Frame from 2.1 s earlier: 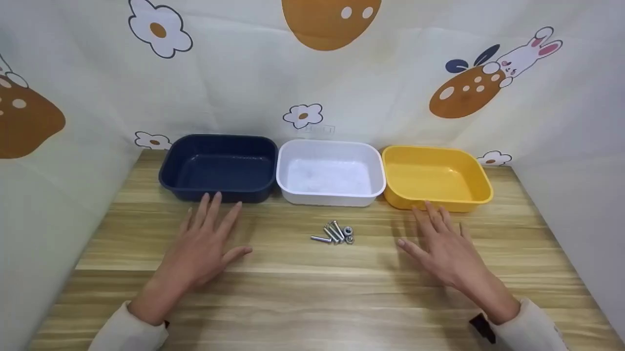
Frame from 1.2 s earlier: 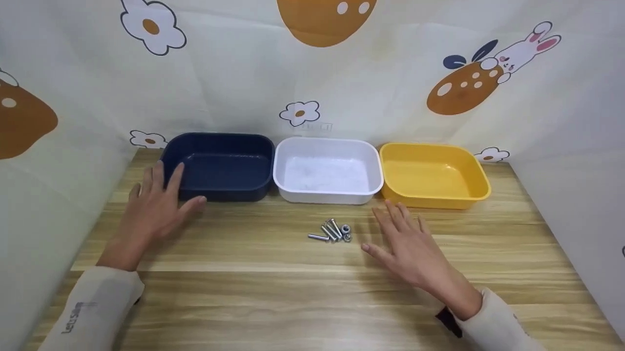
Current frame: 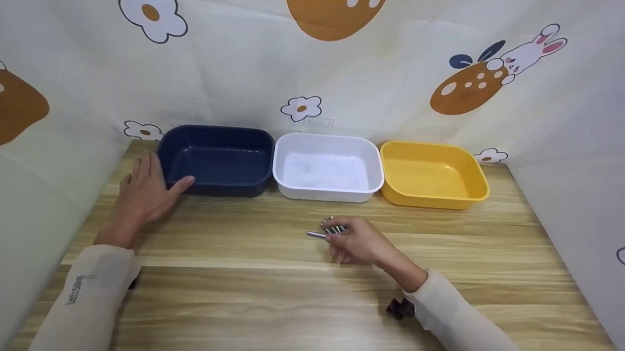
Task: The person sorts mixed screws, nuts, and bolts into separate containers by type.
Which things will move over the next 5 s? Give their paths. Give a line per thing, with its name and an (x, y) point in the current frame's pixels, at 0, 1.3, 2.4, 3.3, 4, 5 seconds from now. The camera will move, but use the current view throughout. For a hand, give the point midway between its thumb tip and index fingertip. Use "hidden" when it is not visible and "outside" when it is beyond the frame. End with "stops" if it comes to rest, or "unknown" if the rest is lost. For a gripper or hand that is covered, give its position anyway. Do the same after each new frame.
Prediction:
silver bolt: (316, 235) (317, 238) (314, 234) (292, 188) (282, 166) (257, 142)
right hand: (319, 237) (319, 243) (318, 236) (295, 195) (282, 174) (256, 148)

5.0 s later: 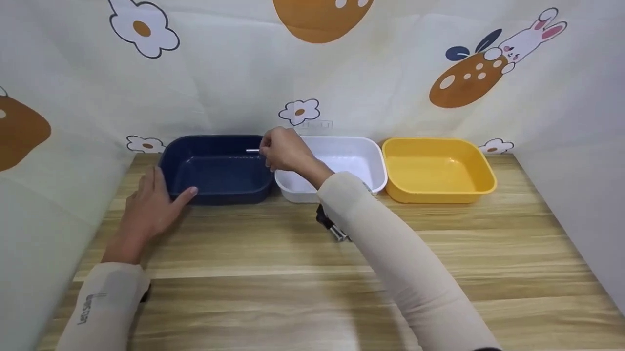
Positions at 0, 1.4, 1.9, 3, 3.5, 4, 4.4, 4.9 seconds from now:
silver bolt: (254, 150) hidden (227, 161) stops
right hand: (257, 155) (251, 177) (249, 169) (307, 192) (330, 212) (336, 225) (331, 229) (332, 230)

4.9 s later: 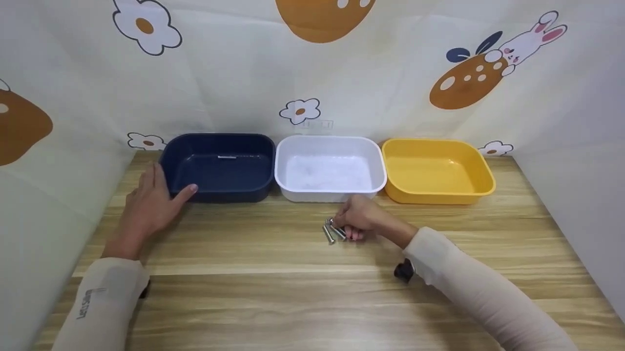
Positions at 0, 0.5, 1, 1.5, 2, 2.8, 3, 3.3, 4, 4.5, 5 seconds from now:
silver bolt: (337, 227) (334, 212) (326, 165) (310, 144) (278, 147) (248, 164) (243, 168) (243, 165) (243, 160) stops
right hand: (330, 229) (328, 214) (318, 168) (303, 147) (272, 151) (244, 169) (239, 173) (240, 178) (241, 178) (261, 185) (289, 200)

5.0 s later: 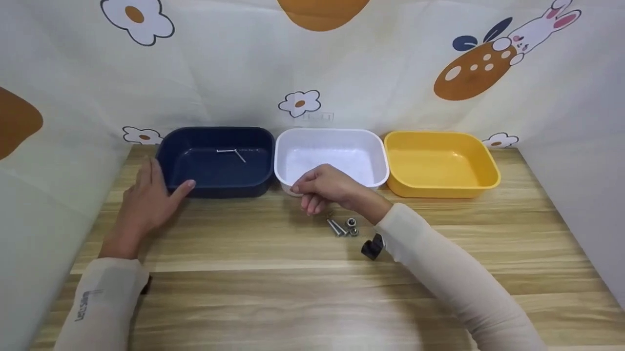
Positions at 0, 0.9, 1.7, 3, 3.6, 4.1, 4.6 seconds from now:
silver bolt: (339, 227) (339, 227) (335, 230) (317, 202) (279, 175) (255, 159) (248, 176)
right hand: (289, 196) (329, 223) (329, 235) (310, 202) (274, 178) (249, 164) (246, 163)

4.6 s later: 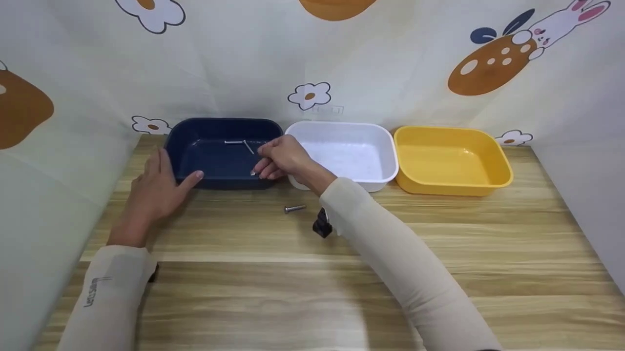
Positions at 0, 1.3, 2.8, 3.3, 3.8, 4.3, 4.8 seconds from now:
silver bolt: (256, 169) (269, 160) stops
right hand: (254, 155) (257, 160) (288, 209) (290, 223) stops

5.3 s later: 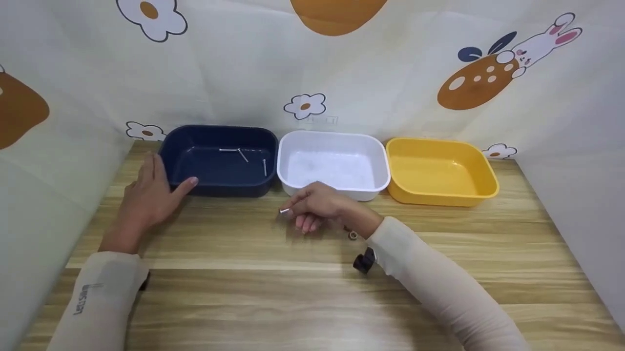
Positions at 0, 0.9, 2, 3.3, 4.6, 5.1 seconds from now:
silver bolt: (286, 210) (274, 174) (249, 165) hidden (238, 180) hidden
right hand: (282, 216) (269, 181) (246, 169) (243, 168) (300, 169) (328, 183)

